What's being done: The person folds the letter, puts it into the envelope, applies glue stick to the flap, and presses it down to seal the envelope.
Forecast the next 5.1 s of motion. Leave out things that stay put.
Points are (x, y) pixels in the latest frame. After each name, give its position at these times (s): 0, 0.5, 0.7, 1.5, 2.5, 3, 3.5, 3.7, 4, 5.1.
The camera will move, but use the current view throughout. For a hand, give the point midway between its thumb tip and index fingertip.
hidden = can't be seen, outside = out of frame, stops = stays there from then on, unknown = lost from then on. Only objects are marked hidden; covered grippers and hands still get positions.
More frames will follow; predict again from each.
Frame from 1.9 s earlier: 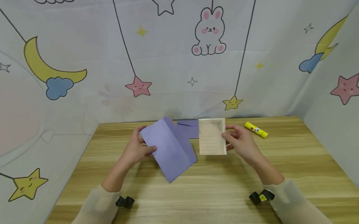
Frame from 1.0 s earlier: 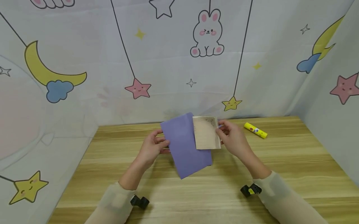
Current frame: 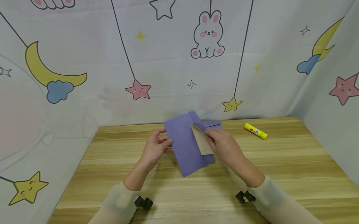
purple envelope: (188, 144) (192, 146) (193, 146) (197, 139) (198, 138) (198, 139) (196, 137) (191, 133) (187, 129) (193, 136)
left hand: (169, 134) (173, 135) (174, 134) (178, 138) (179, 137) (179, 137) (178, 136) (174, 135) (174, 134) (162, 133)
right hand: (201, 136) (201, 138) (202, 138) (202, 134) (202, 135) (202, 136) (204, 131) (211, 126) (213, 128) (215, 138)

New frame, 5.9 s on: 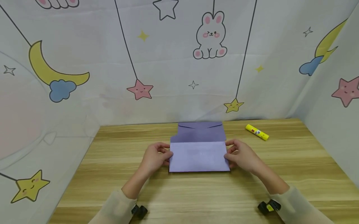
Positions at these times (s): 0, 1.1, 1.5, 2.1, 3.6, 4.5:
purple envelope: (199, 154) (203, 161) stops
yellow glue stick: (258, 133) (258, 133) (258, 133) (258, 133) (253, 129) (226, 131)
yellow glue stick cap: (248, 128) (248, 128) (248, 128) (248, 128) (249, 127) (225, 121)
left hand: (169, 150) (173, 160) (173, 159) (171, 144) unknown
right hand: (220, 150) (224, 159) (224, 158) (238, 138) (246, 130) (220, 124)

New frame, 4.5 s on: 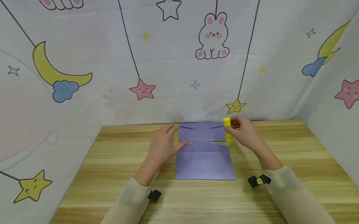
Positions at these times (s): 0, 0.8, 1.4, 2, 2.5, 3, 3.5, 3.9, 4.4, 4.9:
yellow glue stick: (228, 131) (196, 143) (196, 141) (195, 142) stops
yellow glue stick cap: (227, 121) (204, 135) (204, 137) (201, 140) stops
left hand: (180, 134) (194, 142) (192, 142) stops
right hand: (222, 125) (197, 139) stops

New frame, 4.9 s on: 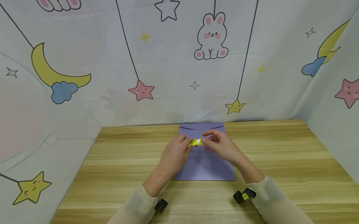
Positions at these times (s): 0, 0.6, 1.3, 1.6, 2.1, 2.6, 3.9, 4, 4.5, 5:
yellow glue stick: (193, 144) (193, 145) (192, 143) (190, 143) (189, 142) (187, 141) (186, 139) stops
yellow glue stick cap: (203, 142) (203, 141) (208, 137) (220, 132) (244, 128) (255, 130) (257, 133) stops
left hand: (189, 144) (189, 145) (187, 145) (188, 144) (188, 142) (185, 139) (183, 136) stops
right hand: (199, 138) (199, 141) (205, 137) (216, 131) (238, 127) (249, 128) (230, 121) (222, 123) (191, 142) (191, 145)

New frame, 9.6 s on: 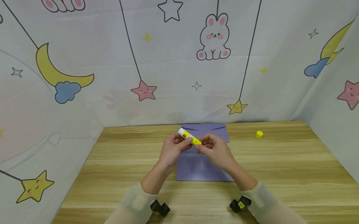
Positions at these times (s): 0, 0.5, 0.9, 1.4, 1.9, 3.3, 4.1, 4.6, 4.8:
yellow glue stick: (190, 137) (190, 138) (190, 137) (189, 137) (189, 136) (221, 139) (221, 145) (216, 153) (214, 154)
left hand: (187, 136) (187, 136) (187, 136) (187, 136) (187, 136) (184, 147) (186, 161) stops
right hand: (194, 145) (193, 145) (194, 144) (193, 143) (194, 143) (221, 136) (218, 142) (211, 148) (209, 151)

